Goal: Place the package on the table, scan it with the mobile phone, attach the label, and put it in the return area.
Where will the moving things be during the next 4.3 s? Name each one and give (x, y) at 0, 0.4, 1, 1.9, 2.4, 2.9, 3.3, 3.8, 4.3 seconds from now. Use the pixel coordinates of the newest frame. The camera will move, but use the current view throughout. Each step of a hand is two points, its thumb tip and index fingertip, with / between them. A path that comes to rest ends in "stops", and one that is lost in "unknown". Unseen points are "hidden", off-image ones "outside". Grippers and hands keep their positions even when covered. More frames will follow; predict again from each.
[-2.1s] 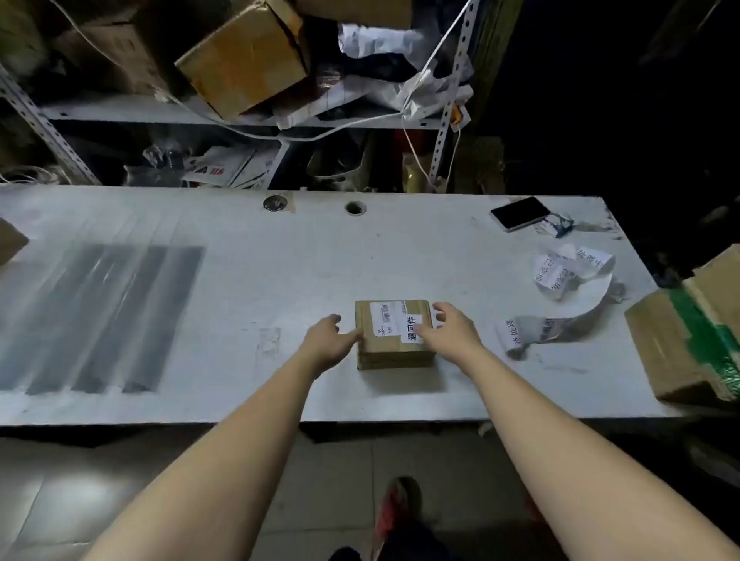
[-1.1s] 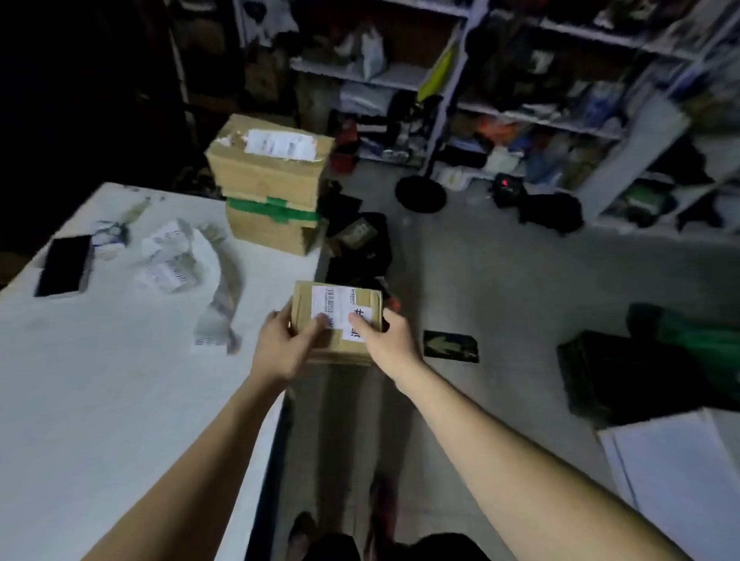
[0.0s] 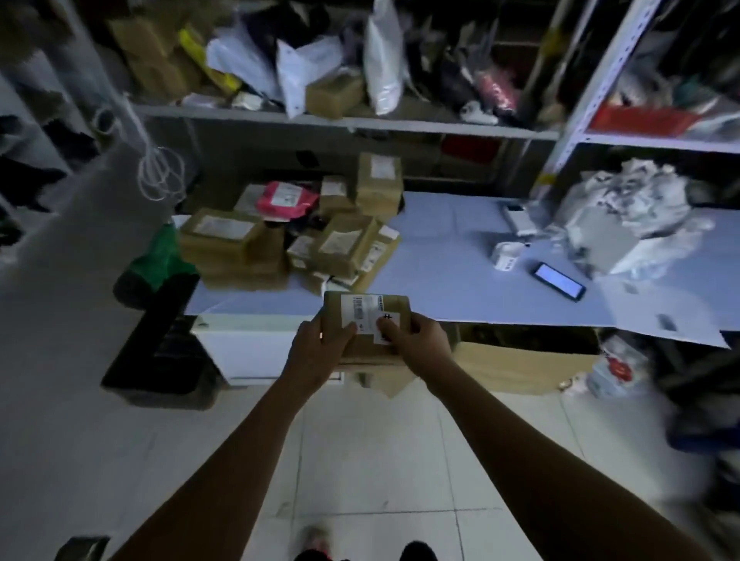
small brown cardboard box with stickers: (367, 326) (446, 259) (481, 236) (504, 222) (513, 213) (501, 209) (509, 202) (516, 191) (531, 202)
black mobile phone with lit screen: (558, 281) (558, 281) (558, 281) (554, 259) (563, 235) (555, 208) (562, 202) (571, 194) (586, 241)
left hand: (355, 326)/(350, 316) (442, 273)/(430, 263) (476, 259)/(459, 247) (488, 266)/(456, 240) (492, 259)/(455, 230) (478, 255)/(443, 221) (485, 250)/(449, 220) (482, 242)/(452, 212) (495, 262)/(462, 237)
right hand: (382, 319)/(386, 324) (455, 268)/(457, 270) (491, 251)/(484, 250) (536, 280)/(549, 269) (537, 264)/(541, 247) (531, 255)/(520, 226) (536, 254)/(525, 224) (540, 253)/(530, 225) (551, 282)/(562, 272)

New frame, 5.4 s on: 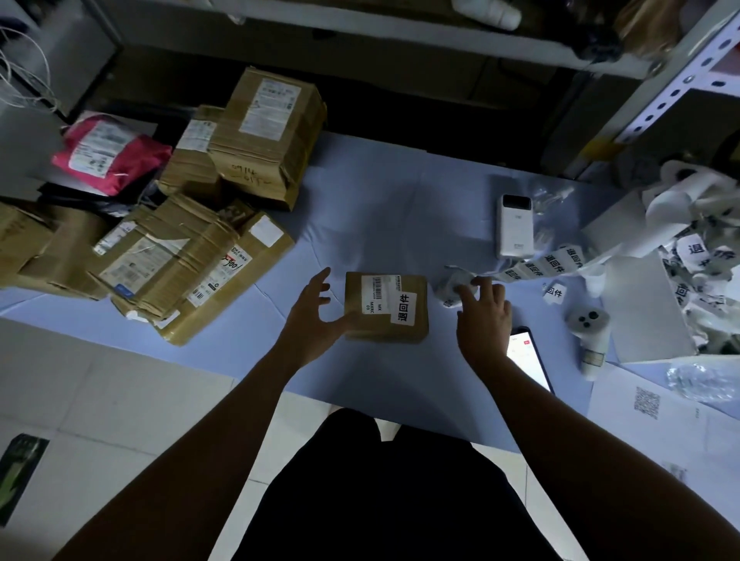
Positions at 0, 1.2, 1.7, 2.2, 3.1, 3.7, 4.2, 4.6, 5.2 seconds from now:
strip of white printed labels: (520, 271) (503, 259) (525, 266) (543, 275) (510, 273) (494, 270) stops
white return sticker: hidden (455, 245) (455, 238) (440, 258) (412, 233) (421, 249) (394, 291) (370, 311) (356, 312)
left hand: (364, 315)/(330, 269) (442, 237)/(431, 203) (443, 245)/(446, 231) (443, 261)/(446, 244) (397, 225)/(407, 224) (426, 282)/(400, 230) (382, 281)/(378, 282) (357, 303)/(353, 310) (343, 304)/(348, 308)
right hand: (468, 318)/(464, 294) (458, 269)/(460, 249) (452, 265)/(463, 236) (451, 259)/(438, 256) (489, 293)/(480, 308) (436, 254)/(447, 235) (401, 295)/(415, 287) (393, 318)/(391, 318) (379, 318)/(410, 305)

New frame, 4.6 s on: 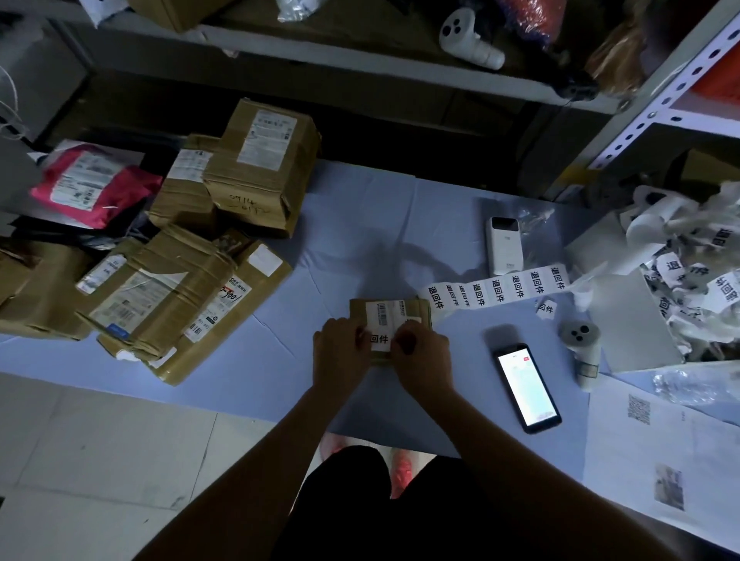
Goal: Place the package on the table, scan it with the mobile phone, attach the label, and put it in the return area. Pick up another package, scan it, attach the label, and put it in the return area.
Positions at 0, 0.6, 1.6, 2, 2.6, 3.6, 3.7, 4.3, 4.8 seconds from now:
small brown cardboard box with stickers: (390, 327) (386, 326) outside outside outside (85, 336) (86, 337) (57, 332) (57, 332)
white return sticker: (380, 339) (366, 340) outside outside outside (67, 339) (68, 340) outside hidden
left hand: (365, 330)/(361, 337) (350, 332)/(354, 335) outside outside outside (51, 342)/(62, 337) (53, 344)/(63, 337) outside outside
right hand: (400, 343)/(399, 343) (388, 345)/(415, 329) outside outside outside (81, 344)/(92, 343) (84, 345)/(94, 343) outside outside

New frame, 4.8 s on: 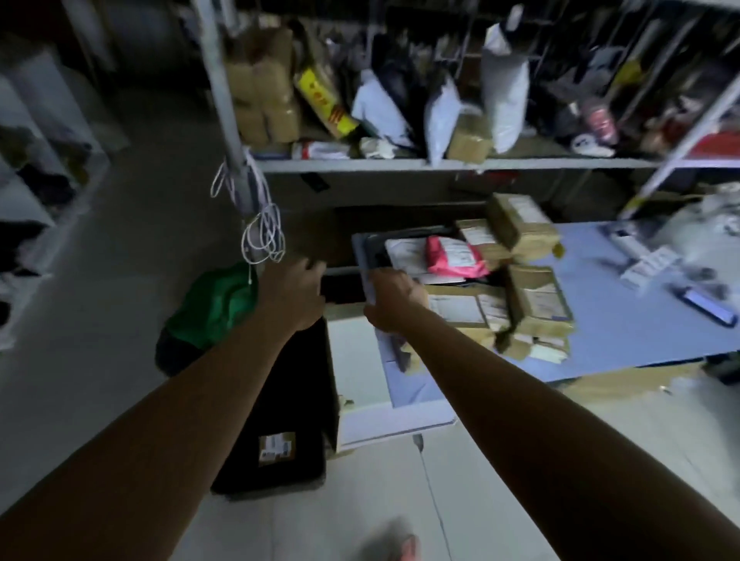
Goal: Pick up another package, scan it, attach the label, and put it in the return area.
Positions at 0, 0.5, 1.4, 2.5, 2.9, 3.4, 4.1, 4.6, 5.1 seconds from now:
black mobile phone with lit screen: (709, 307) (709, 307) (709, 307) (709, 307) (709, 307) (706, 303) (710, 273) (712, 268) (704, 299)
brown cardboard box with wide white label: (453, 315) (453, 315) (485, 271) (620, 305) (627, 307) (638, 311) (641, 291) (650, 279) (661, 286)
left hand: (322, 292)/(319, 268) (454, 320)/(441, 311) (520, 258)/(502, 250) (655, 302)/(635, 290) (666, 309)/(615, 274) (683, 319)/(625, 289) (677, 304)/(625, 269) (674, 293)/(632, 255) (683, 299)/(628, 269)
right hand: (368, 306)/(367, 281) (506, 331)/(506, 307) (536, 267)/(537, 260) (667, 298)/(664, 286) (686, 295)/(686, 282) (694, 307)/(693, 295) (715, 292)/(680, 264) (713, 285)/(682, 258) (696, 311)/(676, 290)

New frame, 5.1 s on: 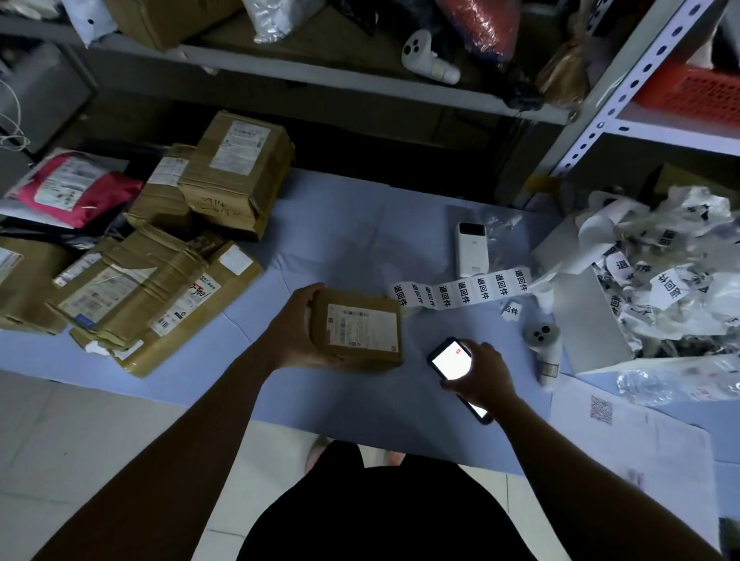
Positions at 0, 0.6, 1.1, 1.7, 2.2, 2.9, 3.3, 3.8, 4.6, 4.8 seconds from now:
strip of white printed labels: (460, 291) (460, 291) (479, 303) (458, 285) (461, 283) (465, 277) (469, 278) (471, 302) stops
white return sticker: hidden hidden hidden (388, 260) (392, 272) (395, 269) (388, 254) (384, 263) (376, 312) (380, 335)
left hand: (344, 363)/(325, 286) (343, 331)/(320, 279) (352, 314)/(348, 284) (395, 262)/(396, 272) (384, 253)/(352, 214) (389, 262)/(398, 256) (365, 234)/(373, 221) (363, 252)/(370, 225) (360, 310)/(362, 304) (368, 334)/(370, 330)
right hand: (440, 386)/(458, 343) (388, 296)/(390, 264) (412, 324)/(413, 315) (414, 303)/(414, 306) (409, 289)/(427, 273) (401, 267)/(416, 250) (408, 271)/(423, 257) (398, 255)/(395, 238) (388, 320)/(388, 314) (394, 339)/(392, 333)

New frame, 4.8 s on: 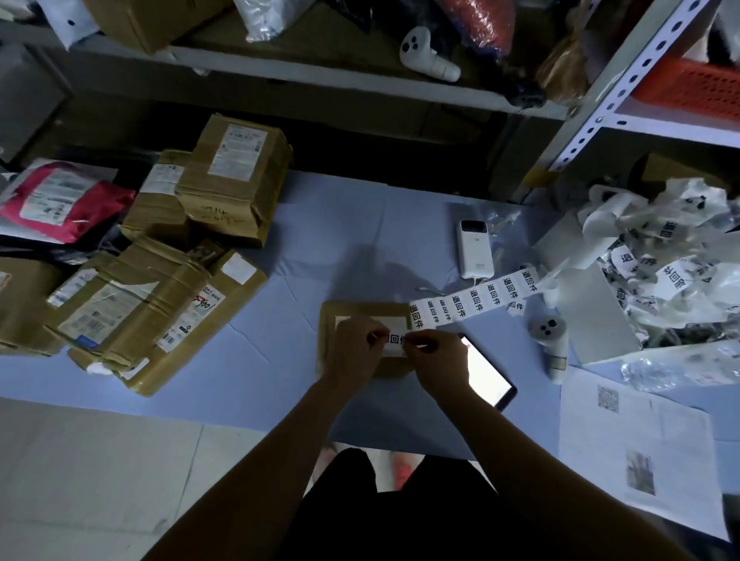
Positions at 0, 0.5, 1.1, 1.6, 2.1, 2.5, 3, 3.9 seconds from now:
brown cardboard box with wide white label: (365, 338) (369, 337) (267, 364) outside outside outside (41, 312) outside
white return sticker: (393, 339) (387, 342) (297, 364) outside outside outside (53, 319) outside
left hand: (382, 338)/(383, 335) (376, 340)/(351, 322) (255, 386)/(212, 369) outside outside outside (4, 319)/(13, 305) outside
right hand: (408, 342)/(406, 336) (398, 342)/(412, 337) (293, 369)/(318, 355) outside outside outside (37, 320)/(58, 316) outside

